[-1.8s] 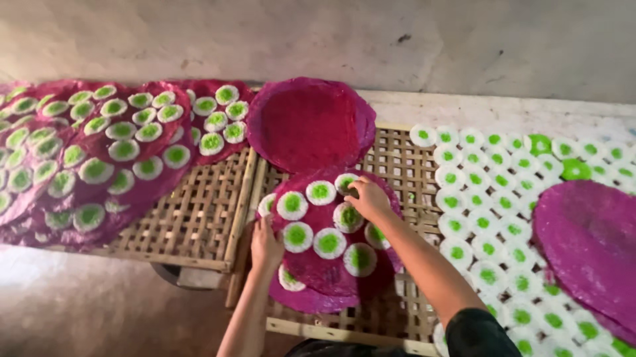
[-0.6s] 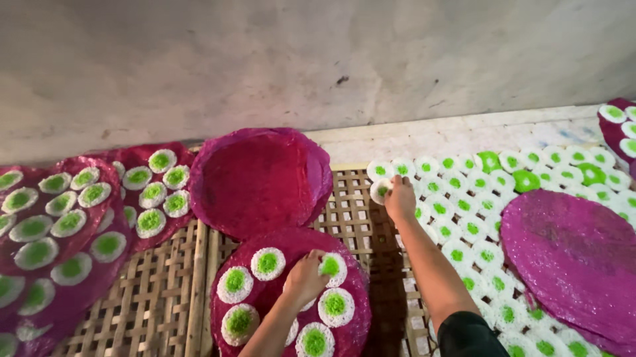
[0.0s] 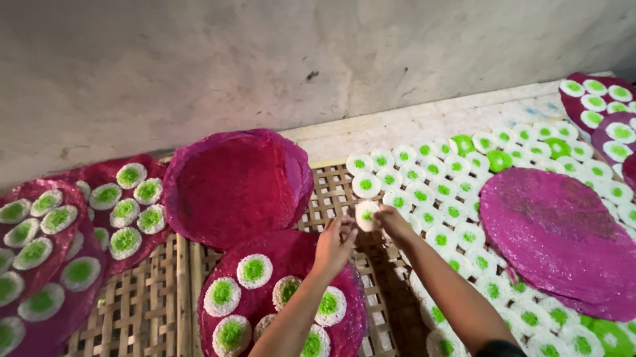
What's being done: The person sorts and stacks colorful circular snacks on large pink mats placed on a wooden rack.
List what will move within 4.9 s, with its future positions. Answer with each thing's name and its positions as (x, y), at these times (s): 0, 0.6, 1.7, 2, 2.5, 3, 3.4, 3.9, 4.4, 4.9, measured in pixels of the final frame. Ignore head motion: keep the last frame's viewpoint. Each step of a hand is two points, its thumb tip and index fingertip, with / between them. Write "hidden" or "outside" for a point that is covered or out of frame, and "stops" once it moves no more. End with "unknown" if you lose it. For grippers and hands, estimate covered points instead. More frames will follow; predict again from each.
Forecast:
white and green round snack: (368, 215) (369, 202) (373, 206) stops
white and green round snack: (254, 270) (253, 269) (380, 232) stops
white and green round snack: (329, 305) (329, 305) (333, 304) (363, 310) (389, 256) stops
white and green round snack: (288, 293) (288, 293) (288, 293) (288, 293) (293, 299) (333, 309) (398, 294) (397, 282) stops
white and green round snack: (312, 343) (312, 343) (312, 343) (312, 343) (312, 343) (312, 343) outside (318, 356) (401, 327) (404, 307)
white and green round snack: (268, 329) (268, 329) (268, 329) (268, 329) (268, 329) (268, 329) (268, 329) (268, 329) (276, 332) (304, 347)
left hand: (356, 232)/(351, 221) (248, 279)/(235, 274) (324, 302)/(319, 293) (365, 312)/(359, 301) (290, 298)/(278, 280) (343, 314)/(330, 290) outside/(325, 326) (320, 353)/(316, 347) (279, 329)/(277, 301) (302, 355)/(302, 346)
right hand: (378, 212)/(373, 210) (376, 203)/(377, 181) (386, 233)/(391, 215) (379, 287)/(369, 287) (395, 257)/(395, 240) (362, 306)/(345, 306) (405, 292)/(405, 277) (389, 313)/(393, 302) (407, 326)/(411, 310) (381, 343)/(387, 323)

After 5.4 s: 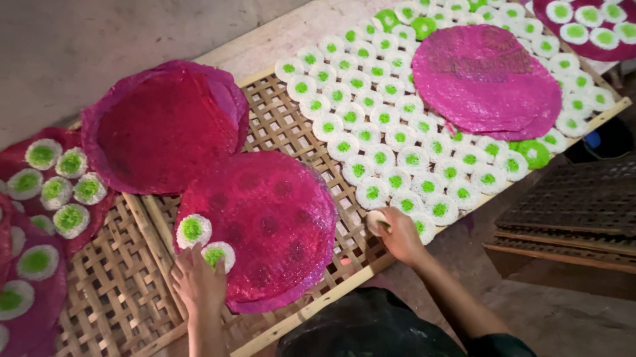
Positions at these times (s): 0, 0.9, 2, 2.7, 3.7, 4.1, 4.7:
dark pink round mat: (255, 226) (255, 226) (244, 225) (259, 232) (255, 215) (330, 167) (507, 68)
white and green round snack: (217, 258) (379, 246) hidden hidden hidden hidden (392, 247)
white and green round snack: (193, 231) (193, 231) (193, 231) (221, 167) (265, 82) stops
left hand: (222, 260)/(196, 244) (366, 236)/(362, 221) (192, 255)/(166, 248) (201, 250)/(175, 242) (199, 234)/(190, 238) (270, 231)/(250, 220) (265, 249)/(244, 242)
right hand: (380, 226)/(378, 212) (388, 246)/(377, 240) (241, 237)/(231, 227) (231, 158)/(227, 161) (243, 167)/(246, 168) (334, 113)/(319, 103) (545, 87)/(561, 72)

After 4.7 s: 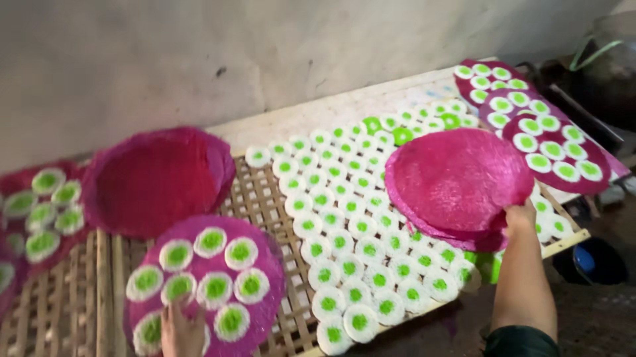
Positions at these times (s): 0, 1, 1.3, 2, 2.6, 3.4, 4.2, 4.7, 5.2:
dark pink round mat: (461, 180) (368, 168) stops
magenta round mat: (207, 290) (218, 273) (222, 272) (193, 287) (193, 287) (193, 287) (193, 287) (182, 286) (163, 286)
white and green round snack: (240, 253) (240, 253) (240, 253) (192, 241) (263, 167) (254, 162) stops
white and green round snack: (210, 241) (210, 241) (210, 241) (167, 236) (183, 240) (225, 211) (258, 180) stops
white and green round snack: (176, 255) (176, 255) (176, 255) (176, 255) (176, 255) (176, 255) (176, 255) (144, 242) (252, 221)
left hand: (203, 307)/(186, 295) (155, 314)/(125, 305) (152, 294)/(142, 289) (155, 249)/(149, 235) (185, 236)/(180, 231) (214, 221)/(209, 207) (189, 223)/(186, 218) (146, 248)/(135, 247) (247, 214)/(248, 204)
right hand: (505, 204)/(522, 193) (250, 217)/(259, 210) (245, 222)/(256, 223) (198, 254)/(194, 247) (270, 163)/(273, 164) (241, 205)/(236, 206) (219, 214)/(215, 222) (222, 235)/(222, 235) (261, 218)/(259, 212)

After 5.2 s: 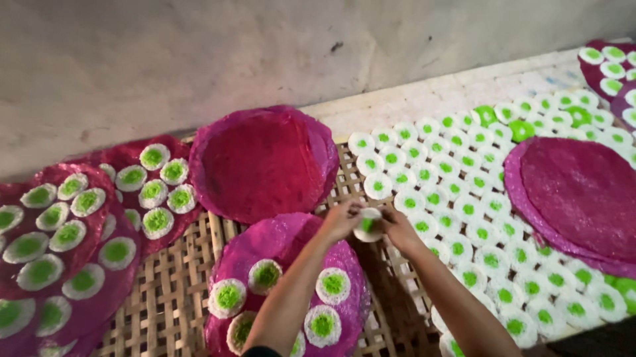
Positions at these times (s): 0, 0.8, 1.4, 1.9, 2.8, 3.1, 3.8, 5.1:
white and green round snack: (369, 224) (389, 204) stops
white and green round snack: (333, 286) (345, 282) (397, 236) (398, 226) stops
white and green round snack: (300, 296) (300, 296) (300, 296) (300, 296) (396, 275) (413, 260) (402, 255) (402, 255)
white and green round snack: (323, 325) (323, 325) (323, 325) (323, 325) (323, 325) (350, 317) (409, 299) (412, 288)
white and green round snack: (293, 345) (293, 345) (293, 345) (293, 345) (293, 345) (293, 345) (293, 345) (399, 336)
left hand: (362, 215)/(361, 204) (334, 284)/(333, 267) (389, 234)/(387, 222) (325, 256)/(315, 236) (383, 273)/(370, 254) (342, 299)/(326, 282) (399, 300)/(394, 280) (385, 331)/(381, 308)
right hand: (376, 221)/(371, 213) (396, 262)/(397, 251) (403, 233)/(402, 222) (408, 225)/(412, 208) (404, 268)/(397, 259) (415, 255)/(412, 238) (414, 298)/(406, 283) (405, 329)/(391, 313)

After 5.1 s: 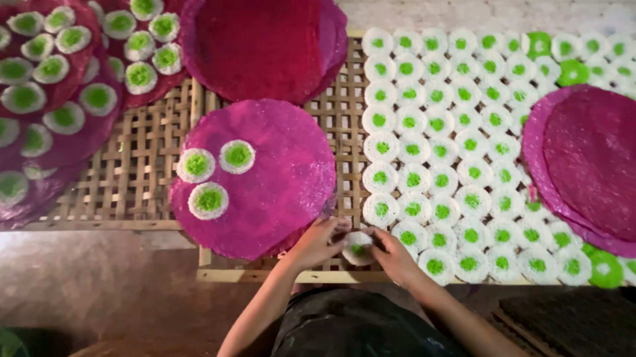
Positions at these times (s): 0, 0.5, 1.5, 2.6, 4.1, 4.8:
stack of red and purple mats: (263, 42) (263, 42) (263, 42) (263, 42) (280, 53) (265, 46)
white and green round snack: (358, 248) (379, 241) hidden (386, 242) hidden hidden
white and green round snack: (237, 156) (237, 156) (385, 262) (380, 263) hidden hidden
white and green round snack: (196, 165) (196, 165) (196, 165) (196, 165) (364, 136) (378, 114)
left hand: (347, 241)/(349, 222) (284, 189)/(281, 175) (375, 259)/(376, 231) (304, 243)/(302, 232) (259, 86)/(229, 79) (222, 35)/(212, 25)
right hand: (367, 246)/(359, 230) (389, 237)/(393, 216) (389, 259)/(380, 243) (388, 286)/(390, 277) (377, 136)/(383, 130) (388, 114)/(398, 108)

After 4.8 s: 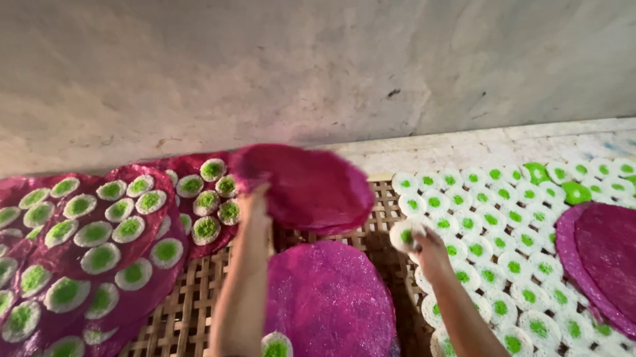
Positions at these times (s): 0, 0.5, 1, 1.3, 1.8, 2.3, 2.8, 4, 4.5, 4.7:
magenta round mat: (320, 305) (320, 305) (320, 305) (320, 305) (323, 323) (325, 312) (325, 312) (524, 229) (629, 266) (629, 266)
stack of red and purple mats: (302, 188) (163, 307) (165, 315) (167, 325) stops
white and green round snack: (406, 236) (381, 182) (387, 180) stops
white and green round snack: (275, 347) (275, 347) (275, 347) (275, 347) outside (376, 258) (388, 198) (398, 202) stops
white and green round snack: hidden hidden hidden hidden hidden hidden hidden (286, 290) (277, 292) (278, 273)
left hand: (267, 184)/(258, 177) (166, 312)/(154, 314) (203, 346)/(186, 327) (271, 338)/(277, 306) outside/(273, 351) (353, 278)/(351, 265) (298, 294)/(298, 285) (304, 331)/(301, 317) (307, 312)/(303, 293) (300, 278)/(282, 262)
right hand: (415, 235)/(421, 226) (385, 185)/(385, 173) (395, 183)/(398, 165) (346, 284)/(342, 271) (340, 323)/(336, 310) (383, 244)/(374, 242) (392, 193)/(393, 184) outside outside outside

